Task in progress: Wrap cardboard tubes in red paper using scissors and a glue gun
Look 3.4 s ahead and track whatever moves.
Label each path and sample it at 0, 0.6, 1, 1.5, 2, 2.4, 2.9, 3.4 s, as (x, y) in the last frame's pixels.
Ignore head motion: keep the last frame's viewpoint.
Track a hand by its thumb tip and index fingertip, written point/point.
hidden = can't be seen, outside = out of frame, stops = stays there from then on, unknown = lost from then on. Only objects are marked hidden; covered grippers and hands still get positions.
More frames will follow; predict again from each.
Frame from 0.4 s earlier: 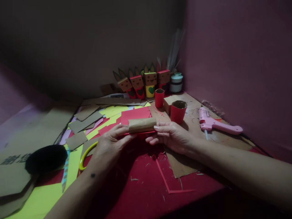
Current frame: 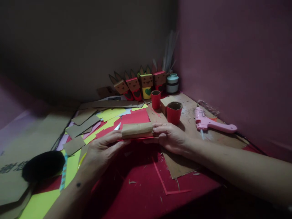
brown cardboard tube: (137, 130) (139, 133) (138, 133) (141, 135) (144, 131) (143, 140) (142, 145) (147, 147)
large red paper sheet: (136, 122) (139, 122) (140, 120) (141, 119) (140, 121) (132, 130) (132, 134) (136, 136)
left hand: (131, 140)/(133, 139) (132, 142)/(134, 138) (132, 142)/(135, 138) (134, 144)/(137, 139) (121, 134)/(120, 124) (130, 141)/(135, 131) (133, 141)/(135, 130) (138, 145)/(140, 135)
right hand: (151, 132)/(149, 128) (153, 133)/(153, 117) (152, 133)/(145, 117) (149, 134)/(144, 123) (150, 131)/(147, 122) (145, 139)/(139, 128) (145, 141)/(139, 133) unknown

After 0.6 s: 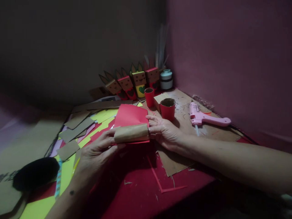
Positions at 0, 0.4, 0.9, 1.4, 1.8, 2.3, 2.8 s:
brown cardboard tube: (132, 133) (131, 134) (134, 135) (136, 132) (136, 140) (134, 146) (140, 147)
large red paper sheet: (131, 122) (132, 120) (133, 119) (131, 121) (124, 132) (124, 136) (128, 137)
left hand: (124, 143)/(127, 139) (125, 143)/(128, 139) (127, 145)/(130, 140) (112, 137)/(111, 125) (122, 143)/(128, 132) (125, 142)/(128, 131) (130, 146)/(133, 135)
right hand: (145, 132)/(146, 116) (144, 133)/(137, 117) (141, 134)/(136, 123) (143, 131)/(139, 122) (137, 140)/(131, 129) (137, 142)/(131, 134) unknown

